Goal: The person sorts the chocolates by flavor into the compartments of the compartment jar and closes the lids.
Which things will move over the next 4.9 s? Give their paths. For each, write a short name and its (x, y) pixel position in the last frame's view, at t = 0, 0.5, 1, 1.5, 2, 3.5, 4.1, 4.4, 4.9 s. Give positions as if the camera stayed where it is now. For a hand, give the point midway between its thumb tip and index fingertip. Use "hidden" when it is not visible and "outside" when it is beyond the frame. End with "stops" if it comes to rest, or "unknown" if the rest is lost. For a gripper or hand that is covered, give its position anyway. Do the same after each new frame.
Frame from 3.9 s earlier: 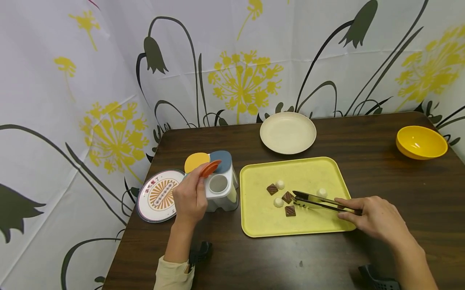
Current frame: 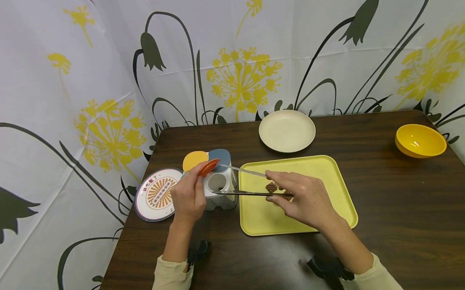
metal tongs: (260, 184) (293, 187) (336, 193) (368, 193) (385, 198) (393, 203) (392, 204) stops
right hand: (258, 186) (287, 190) (328, 197) (360, 194) (379, 198) (384, 199) (387, 196) (381, 188) (314, 180)

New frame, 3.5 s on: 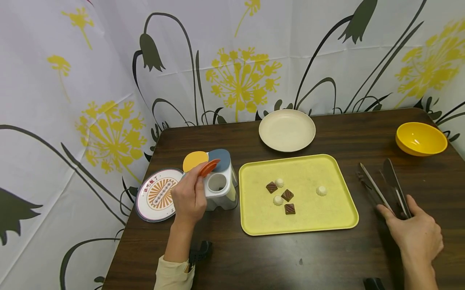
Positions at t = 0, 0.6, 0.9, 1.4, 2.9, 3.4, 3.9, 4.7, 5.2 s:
orange jar lid: (209, 167) (209, 167) (210, 167) (209, 167) (209, 171) (212, 174) (217, 182) stops
left hand: (196, 170) (196, 170) (196, 170) (196, 171) (198, 172) (200, 174) (203, 175) stops
right hand: (384, 198) (387, 195) (381, 187) (314, 179) (216, 175) (213, 178) (212, 188) stops

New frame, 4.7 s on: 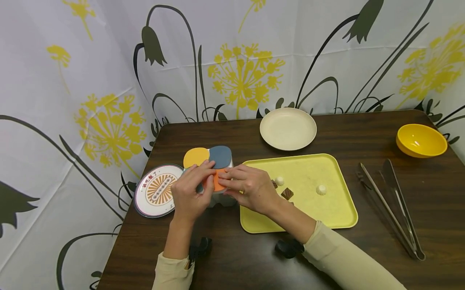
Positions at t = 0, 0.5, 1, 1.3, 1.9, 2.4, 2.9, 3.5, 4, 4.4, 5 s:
orange jar lid: (218, 180) (218, 180) (218, 180) (217, 178) (219, 170) (221, 162) stops
teal jar lid: hidden hidden hidden hidden (203, 191) (209, 189) (214, 187) (220, 187) (221, 187) (221, 188) (219, 182)
left hand: (205, 172) (205, 173) (205, 173) (204, 173) (203, 184) (212, 186) (208, 189) (213, 185) (214, 184) (214, 184) (209, 179)
right hand: (212, 186) (213, 186) (213, 186) (214, 185) (219, 172) (211, 189) (216, 187) (217, 188) (217, 186) (217, 185) (219, 178)

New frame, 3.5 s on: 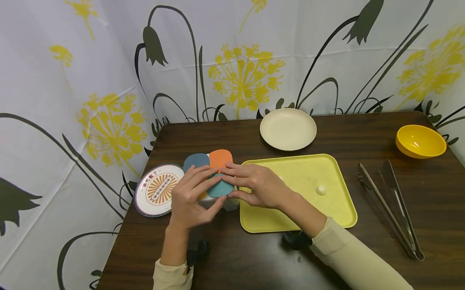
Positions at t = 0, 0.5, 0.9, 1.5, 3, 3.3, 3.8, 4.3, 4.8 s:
teal jar lid: (220, 187) (221, 187) (221, 187) (219, 182) (215, 174) stops
left hand: (214, 185) (214, 184) (214, 183) (210, 178) (204, 174) stops
right hand: (217, 187) (218, 185) (218, 184) (219, 177) (260, 180) (295, 177) (367, 177) (378, 190) (377, 193)

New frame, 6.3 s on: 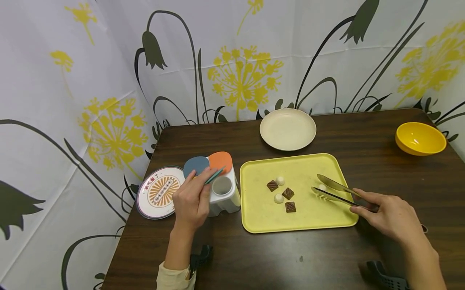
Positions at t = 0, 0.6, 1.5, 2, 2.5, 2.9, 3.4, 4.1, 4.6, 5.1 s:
metal tongs: (352, 199) (352, 198) (341, 188) (303, 184) (271, 186) (262, 187) (260, 187) (280, 178) (306, 177) (310, 180)
round white chocolate: (322, 188) (322, 187) (301, 177) (264, 178) (233, 183) (224, 186) (225, 186) hidden hidden hidden
right hand: (340, 197) (340, 196) (325, 189) (291, 185) (259, 187) (250, 189) (249, 188) (268, 180) (291, 177) (294, 180)

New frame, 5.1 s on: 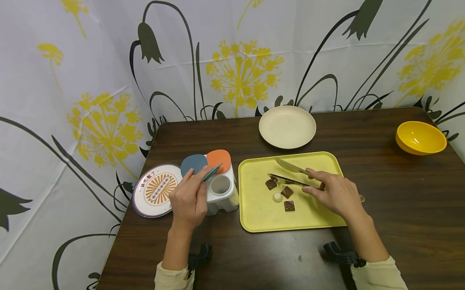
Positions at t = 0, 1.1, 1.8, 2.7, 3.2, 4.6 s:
metal tongs: (311, 180) (312, 179) (310, 179) (306, 171) (271, 182) (268, 183)
round white chocolate: (279, 180) (281, 178) (282, 176) (266, 160) (231, 178) hidden
right hand: (294, 179) (297, 179) (295, 179) (287, 170) (256, 182) (254, 183)

